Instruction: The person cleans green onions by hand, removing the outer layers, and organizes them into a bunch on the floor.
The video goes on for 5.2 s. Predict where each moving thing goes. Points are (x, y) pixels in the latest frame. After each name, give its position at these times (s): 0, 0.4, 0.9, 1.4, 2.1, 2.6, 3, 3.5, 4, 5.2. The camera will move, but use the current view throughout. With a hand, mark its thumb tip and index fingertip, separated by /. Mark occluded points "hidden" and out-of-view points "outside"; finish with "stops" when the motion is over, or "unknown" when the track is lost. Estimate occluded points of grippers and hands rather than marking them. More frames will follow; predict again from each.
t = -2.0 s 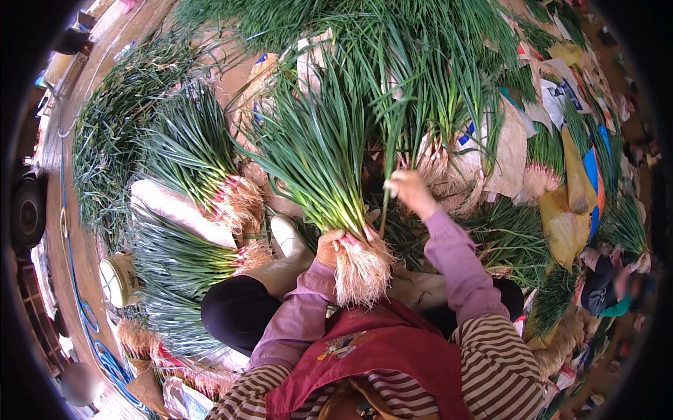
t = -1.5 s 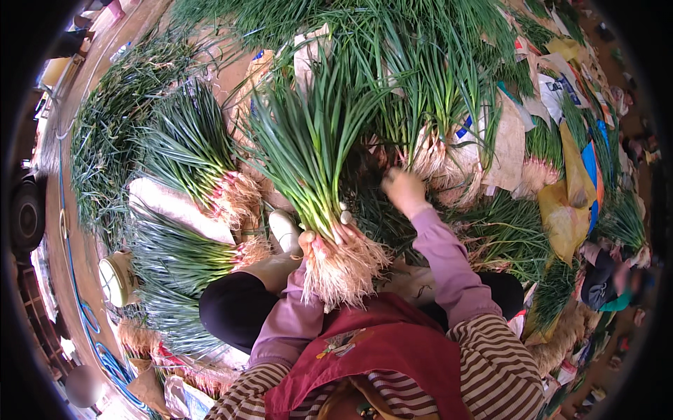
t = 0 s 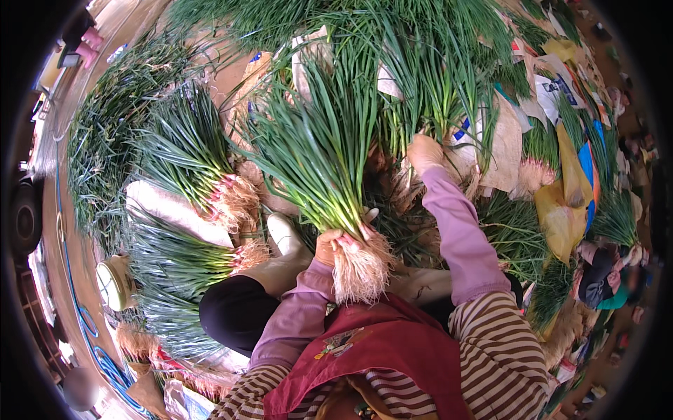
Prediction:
large bunch of green onions: (328, 187) (338, 193) (333, 195) (326, 201) (334, 158) (234, 264) (169, 312) (147, 325) (145, 361) (153, 368)
left hand: (340, 232)/(358, 207) (341, 231)/(360, 228) (336, 233)/(357, 225) (323, 238)/(354, 225) (345, 173)/(362, 165) (239, 297)/(258, 277) (193, 354)/(196, 328) (180, 369)/(173, 337) (187, 405)/(169, 376) (209, 409)/(198, 392)
right hand: (406, 146)/(415, 150) (375, 205)/(375, 208) (367, 198)/(357, 204) (375, 191)/(372, 202) (394, 268)/(385, 255) (411, 258)/(415, 238) (284, 275)/(272, 247) (192, 296)/(169, 282) (203, 213)/(222, 208) (175, 347)/(172, 335)

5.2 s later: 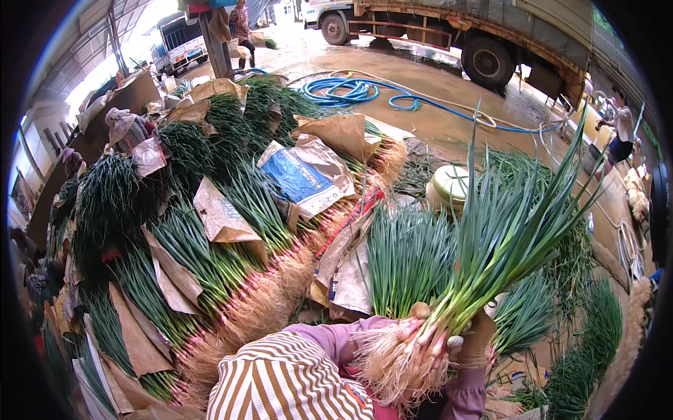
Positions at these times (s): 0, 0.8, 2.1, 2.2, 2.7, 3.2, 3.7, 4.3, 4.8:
large bunch of green onions: (473, 283) (480, 298) (486, 248) (484, 247) (443, 303) (446, 300) (443, 294) (440, 290) (445, 288)
left hand: (432, 333)/(458, 343) (463, 333)/(464, 340) (475, 261)/(478, 262) (470, 263)/(473, 265) (425, 336)/(425, 338) (424, 334)/(422, 328) (418, 334)/(416, 321) (432, 308)/(416, 287) (431, 309)/(420, 285)
right hand: (464, 310)/(469, 309) (482, 330)/(484, 329) (492, 262)/(497, 253) (486, 264)/(494, 252) (434, 335)/(449, 331) (436, 332)/(457, 326) (435, 334)/(447, 327) (425, 328)/(448, 324) (443, 327)/(462, 326)

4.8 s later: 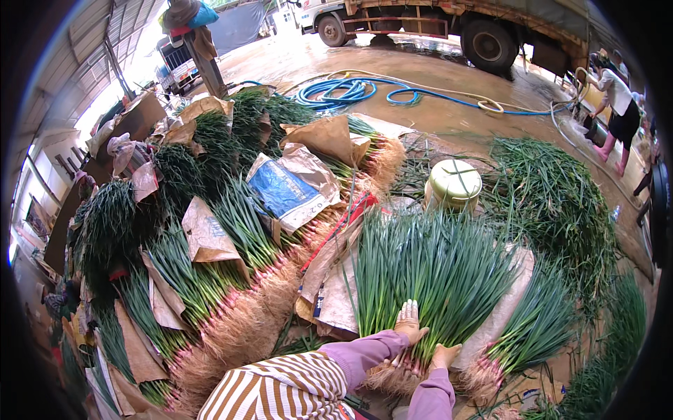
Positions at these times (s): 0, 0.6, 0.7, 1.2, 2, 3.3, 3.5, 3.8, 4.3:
left hand: (426, 327)/(412, 301) (412, 360)/(423, 337) unknown
right hand: (440, 347)/(463, 345) (460, 331)/(479, 328) (464, 327)/(483, 324) (500, 315)/(518, 308) (501, 318)/(520, 307) (493, 313)/(511, 301) (502, 326)/(521, 310) (562, 416)/(584, 402) unknown

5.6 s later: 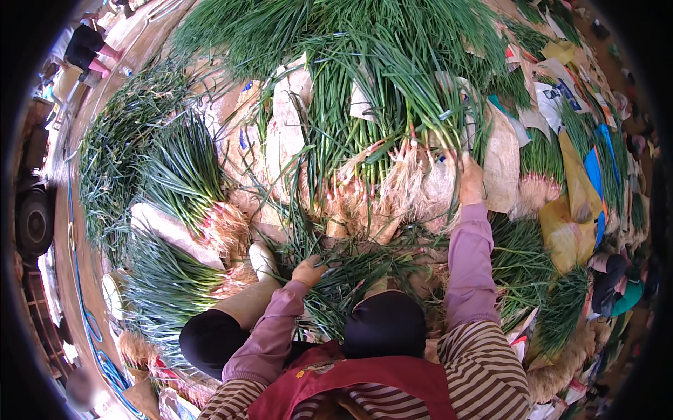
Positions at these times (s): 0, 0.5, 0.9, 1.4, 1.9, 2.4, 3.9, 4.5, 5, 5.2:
small bunch of green onions: (442, 131) (433, 144) (377, 177) (378, 165) (377, 181) (371, 187) (321, 184) (379, 190) (376, 191) (380, 183)
left hand: (325, 269)/(317, 258) (341, 234)/(337, 215) (368, 213)/(365, 194) (373, 205)/(368, 193) (379, 228)/(381, 230) (367, 229)/(367, 227) (312, 210)/(323, 198) (386, 253)/(390, 241) (366, 240)/(369, 236) (373, 242)/(377, 237)
right hand: (461, 154)/(457, 154) (433, 169)/(436, 172) (372, 229)/(379, 227) (424, 171)/(424, 165) (383, 214)/(383, 215) (407, 228)/(400, 228) (387, 263)/(386, 256) (501, 232)/(494, 231) (485, 205)/(485, 200) (460, 162)/(468, 164)

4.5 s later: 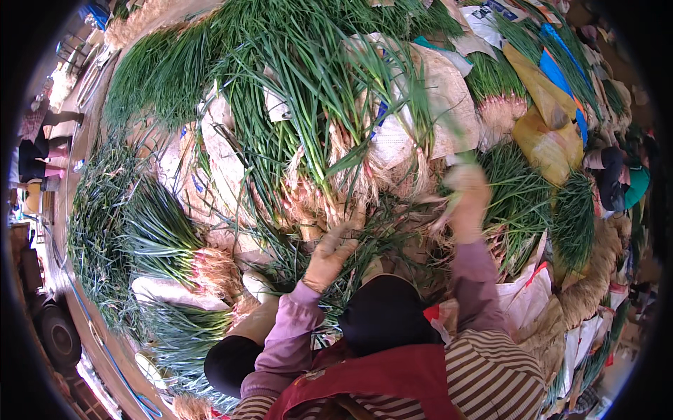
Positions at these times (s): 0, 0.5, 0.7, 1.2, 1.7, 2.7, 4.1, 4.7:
small bunch of green onions: (321, 184) (321, 184) (322, 175) (335, 186) (340, 189) (333, 193) (318, 192) (310, 191)
left hand: (352, 242)/(352, 228) (330, 236)/(333, 230) (337, 235)/(340, 229) (350, 237)/(356, 238) (339, 240)/(340, 232) (341, 234)/(341, 229) (330, 228)/(329, 221) (318, 233)/(316, 231)
right hand: (464, 176)/(456, 177) (441, 151)/(440, 146) (399, 118)/(409, 116) (343, 204)/(342, 208) (355, 219)/(363, 229) (358, 191)/(353, 200) (350, 219)/(349, 215) (326, 237)/(320, 227)

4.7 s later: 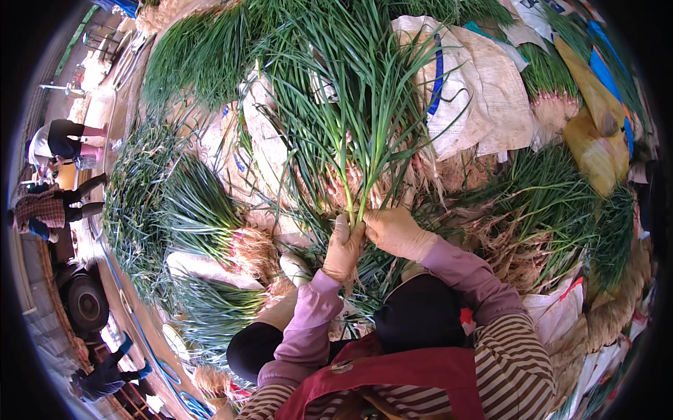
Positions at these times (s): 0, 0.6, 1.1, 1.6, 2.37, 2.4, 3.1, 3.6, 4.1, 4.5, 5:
small bunch of green onions: (357, 178) (258, 174) (335, 188) (336, 193) (308, 193) (310, 192) (320, 195) (239, 196) (329, 192) (327, 193) (332, 196)
left hand: (362, 223)/(361, 221) (279, 208)/(284, 192) (356, 222)/(361, 220) (357, 233)/(356, 237) (330, 223)/(331, 219) (335, 224)/(335, 220) (343, 226)/(338, 222) (258, 221)/(268, 209) (359, 229)/(360, 223) (355, 231)/(354, 226) (353, 229)/(356, 227)
right hand: (370, 228)/(365, 217) (390, 200)/(399, 203) (364, 202)/(362, 199) (366, 227)/(377, 226) (367, 167)/(378, 167) (368, 167)/(378, 166) (359, 238)/(360, 243) (413, 149)/(418, 145) (372, 222)/(375, 216) (401, 185)/(397, 183) (357, 195)/(357, 202)

